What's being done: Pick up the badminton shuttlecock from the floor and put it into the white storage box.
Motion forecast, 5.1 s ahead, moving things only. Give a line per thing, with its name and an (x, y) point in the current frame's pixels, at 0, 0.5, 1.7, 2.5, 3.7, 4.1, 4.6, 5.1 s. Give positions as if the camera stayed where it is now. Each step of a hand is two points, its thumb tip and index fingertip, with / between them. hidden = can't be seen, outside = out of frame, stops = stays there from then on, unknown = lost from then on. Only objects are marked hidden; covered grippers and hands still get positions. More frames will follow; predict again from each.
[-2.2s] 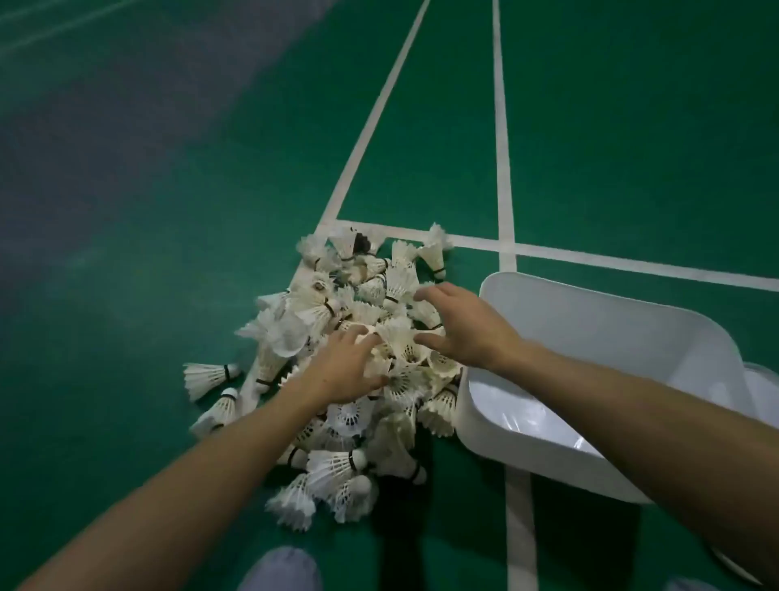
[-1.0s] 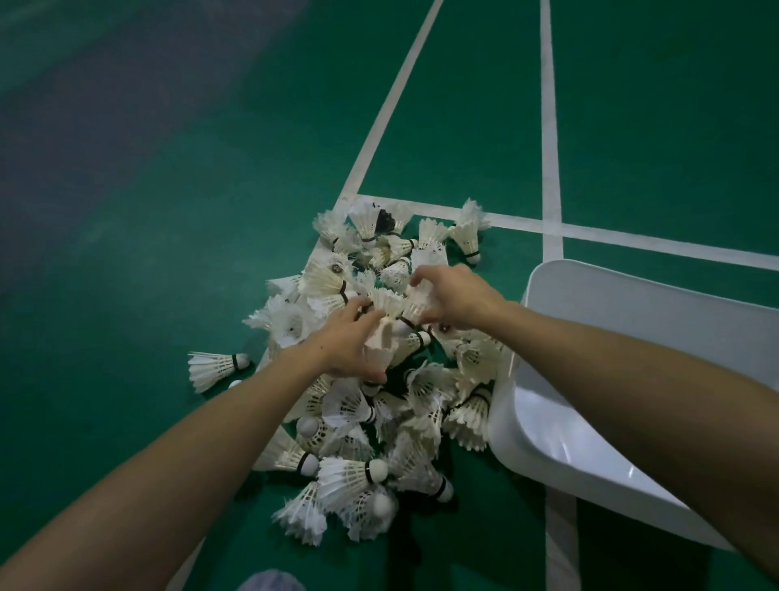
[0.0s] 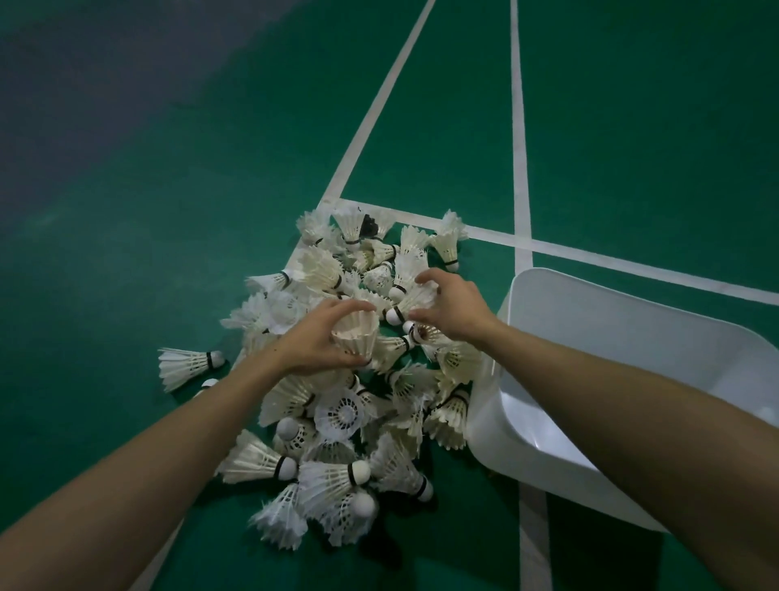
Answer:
white feather shuttlecock: (420, 296) (429, 303) outside (675, 216) (712, 228) (703, 241) (703, 238) (713, 256)
white feather shuttlecock: (409, 307) (411, 309) (666, 224) (615, 271) (635, 289) (632, 294) (636, 292) (637, 310)
white feather shuttlecock: hidden hidden (530, 211) (556, 251) (560, 268) (561, 276) (585, 274) (569, 292)
white feather shuttlecock: (355, 334) (346, 356) (533, 243) (563, 274) (567, 295) (574, 307) (597, 308) (586, 322)
white feather shuttlecock: hidden hidden (511, 310) (556, 329) (552, 350) (554, 360) (581, 362) (568, 375)
left hand: (369, 361)/(375, 307) (356, 386)/(369, 328) (543, 293)/(552, 184) (565, 310)/(603, 231) (578, 329)/(594, 264) (582, 336)/(602, 271) (618, 308)/(612, 260) (593, 339)/(608, 281)
right hand: (404, 314)/(413, 279) (411, 301)/(415, 289) (728, 204)/(708, 190) (623, 258)/(631, 219) (641, 284)/(657, 229) (637, 297)/(659, 240) (642, 301)/(660, 240) (645, 320)/(669, 250)

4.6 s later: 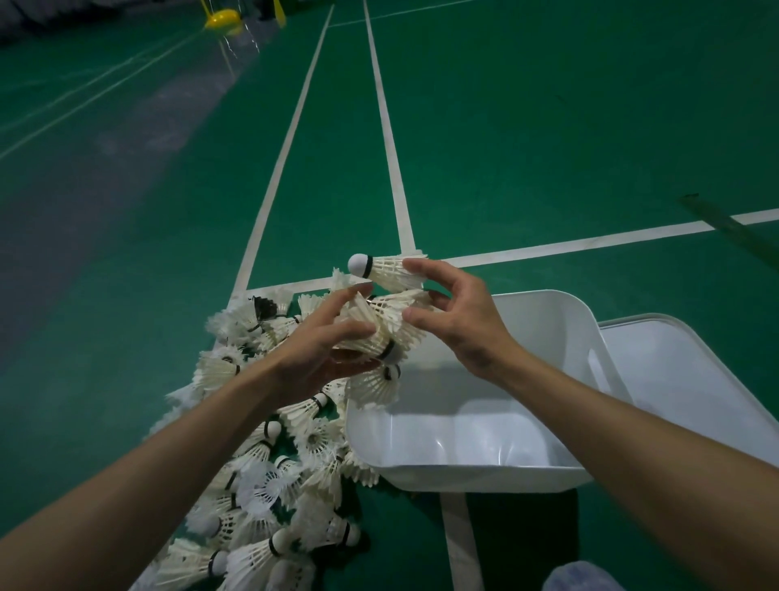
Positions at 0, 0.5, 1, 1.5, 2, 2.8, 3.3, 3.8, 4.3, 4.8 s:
white feather shuttlecock: (385, 269) (381, 284) (408, 250) (427, 364) (408, 377) (411, 370) stops
white feather shuttlecock: (398, 312) (402, 328) (378, 315) (360, 296) (345, 294) (371, 303) (412, 323) (455, 324) (447, 369) (424, 369)
white feather shuttlecock: (352, 314) (348, 331) (327, 325) (347, 325) (341, 322) (364, 330) (395, 351) (393, 351) (378, 354) (381, 359)
white feather shuttlecock: (372, 336) (371, 349) (347, 343) (326, 328) (319, 331) (348, 337) (380, 355) (371, 358) (357, 366) (361, 370)
white feather shuttlecock: (374, 384) (370, 398) (343, 391) (326, 376) (327, 373) (343, 388) (374, 407) (371, 409) (357, 412) (362, 414)
left hand: (376, 334)/(380, 292) (376, 362)/(383, 310) (354, 358)/(359, 306) (342, 345)/(341, 296) (329, 343)/(330, 299) (349, 345)/(365, 299) (388, 367)/(393, 321) (378, 366)/(382, 339) (357, 370)/(363, 354) (362, 376)/(369, 359)
right hand: (403, 318)/(403, 265) (400, 335)/(400, 275) (416, 278)/(424, 246) (437, 373)/(441, 348) (419, 384)/(430, 364) (432, 326)/(445, 313) (408, 343)/(415, 290) (469, 337)/(481, 326) (454, 371)/(458, 365) (428, 374)/(438, 362)

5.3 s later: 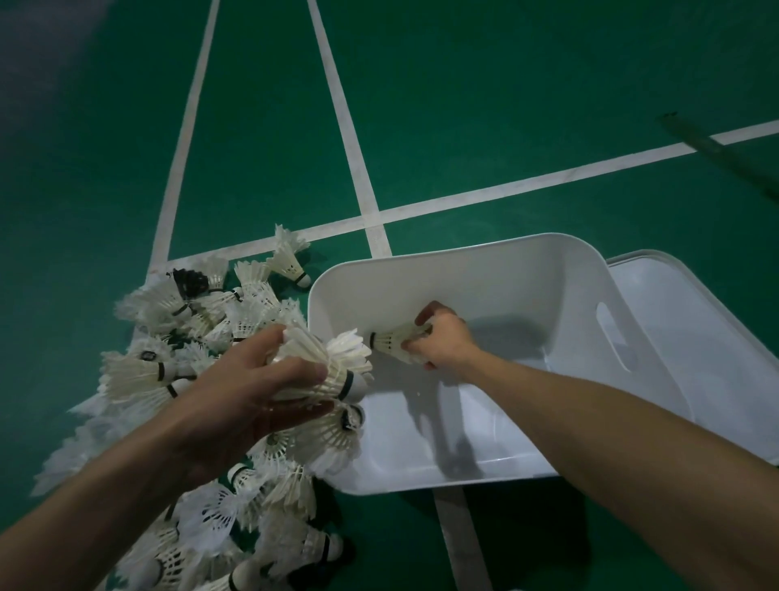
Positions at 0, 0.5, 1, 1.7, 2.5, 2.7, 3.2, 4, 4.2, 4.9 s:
white feather shuttlecock: (348, 351) (360, 347) (379, 343) (469, 326) (425, 341) (423, 340) (421, 344) hidden hidden (426, 346)
white feather shuttlecock: (316, 369) (333, 364) (349, 362) (365, 371) (358, 371) (357, 374) (358, 375) (376, 365) (393, 366) (462, 326)
white feather shuttlecock: (330, 433) (342, 429) (356, 424) (366, 433) (359, 434) (358, 436) (360, 437) (375, 431) stops
left hand: (332, 390)/(333, 352) (339, 375)/(346, 341) (359, 376)/(359, 333) (377, 386)/(369, 355) (373, 393)/(365, 352) (369, 396)/(363, 354) (371, 397)/(365, 354) (410, 398)/(380, 338) (405, 416)/(381, 341) (383, 410)/(380, 365)
right hand: (402, 344)/(419, 324) (403, 361)/(415, 320) (408, 308)/(422, 307) (476, 326)/(490, 310) (421, 341)/(439, 324) (418, 335)/(432, 324) (418, 343)/(436, 323) (390, 395)/(365, 359) (395, 377)/(401, 358) (462, 328)/(468, 325)

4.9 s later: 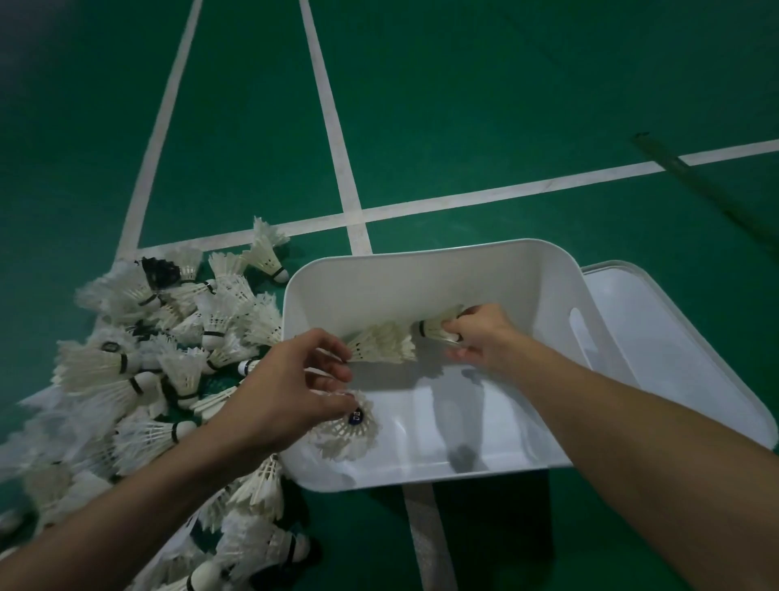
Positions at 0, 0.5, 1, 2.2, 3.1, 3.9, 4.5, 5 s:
white feather shuttlecock: (439, 327) (421, 347) stops
white feather shuttlecock: (346, 428) (346, 429) (351, 422) (459, 328) (455, 341) (447, 340) (440, 342) (438, 340)
left hand: (357, 408)/(355, 362) (358, 406)/(355, 363) (360, 398)/(358, 358) (321, 367)/(318, 309) (332, 370)/(321, 319) (328, 371)/(322, 323) (344, 363)/(336, 311) (341, 355)/(334, 311)
right hand: (439, 329)/(445, 326) (427, 339)/(427, 337) (421, 339)/(419, 339) (479, 317)/(482, 309) (474, 342)/(466, 331) (449, 343)/(456, 342) (445, 354)/(448, 346) (419, 355)/(434, 346)

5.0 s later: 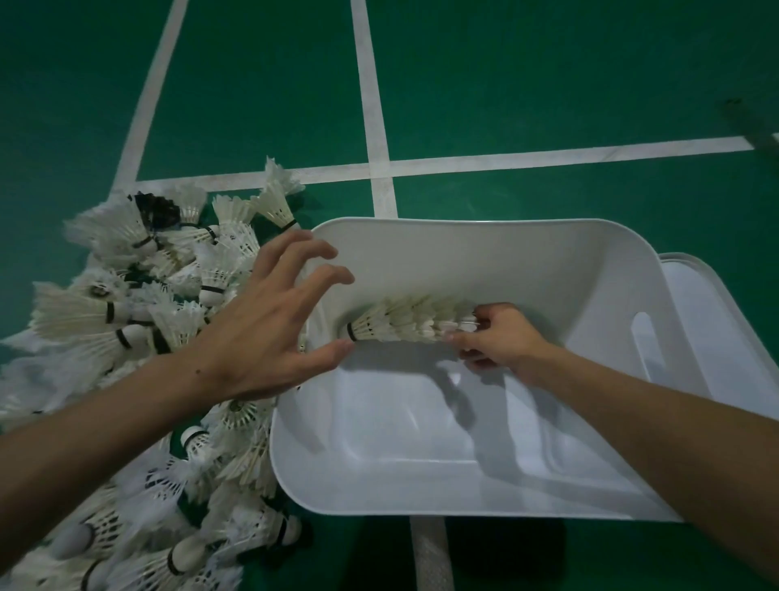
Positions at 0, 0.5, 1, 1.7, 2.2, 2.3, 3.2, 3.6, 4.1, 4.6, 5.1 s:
white feather shuttlecock: hidden hidden hidden (203, 232) (200, 239) (194, 239) (178, 170) (187, 151) (285, 112) (328, 98) (484, 118)
white feather shuttlecock: hidden hidden hidden hidden hidden hidden (204, 219) (197, 222) (271, 197) (300, 173) (370, 188)
bunch of white shuttlecocks: hidden hidden hidden (173, 318) (169, 322) (163, 321) (150, 303) (141, 262) (198, 231) (281, 222) (332, 233)
left hand: (355, 339)/(350, 282) (354, 338)/(351, 280) (241, 318)/(221, 250) (195, 357)/(194, 278) (176, 333)/(172, 311) (171, 328)/(165, 315) (151, 276)/(149, 275) (165, 232)/(157, 234) (213, 176)/(225, 176) (291, 195)/(289, 172) (348, 218)/(339, 192)
right hand: (440, 338)/(457, 329) (446, 340)/(463, 317) (348, 291)/(370, 243) (217, 317)/(190, 246) (202, 286)/(209, 271) (200, 285)/(211, 275) (191, 193)/(201, 174) (199, 188)/(214, 177) (290, 167)/(315, 150) (329, 153)/(355, 149) (470, 157)/(482, 136)

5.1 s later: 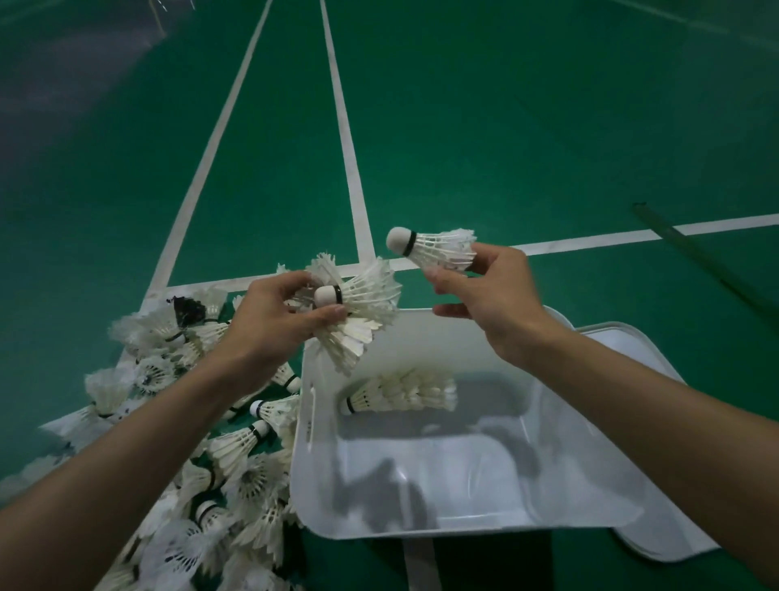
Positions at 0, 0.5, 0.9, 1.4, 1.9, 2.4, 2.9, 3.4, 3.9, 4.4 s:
white feather shuttlecock: (432, 247) (479, 330) (487, 384) (477, 387) (458, 394) stops
white feather shuttlecock: (362, 294) (384, 336) (398, 360) (406, 381) (417, 398) (412, 376) (450, 360) (500, 382) (475, 395) (469, 396)
bunch of white shuttlecocks: (337, 324) (369, 369) (379, 390) (379, 405) (388, 417) (383, 401) (363, 388) stops
left hand: (348, 314)/(341, 296) (372, 359)/(365, 339) (387, 381)/(384, 364) (392, 396)/(387, 376) (403, 411)/(394, 389) (394, 392)/(390, 369) (372, 384)/(367, 342) (365, 385)/(359, 338) stops
right hand: (425, 271)/(431, 258) (482, 341)/(490, 328) (500, 386)/(503, 374) (487, 379)/(491, 365) (455, 389)/(454, 371) (464, 346)/(468, 361) (469, 371)/(474, 363) (524, 377)/(522, 369) (485, 392)/(493, 370) (484, 398)/(466, 361)

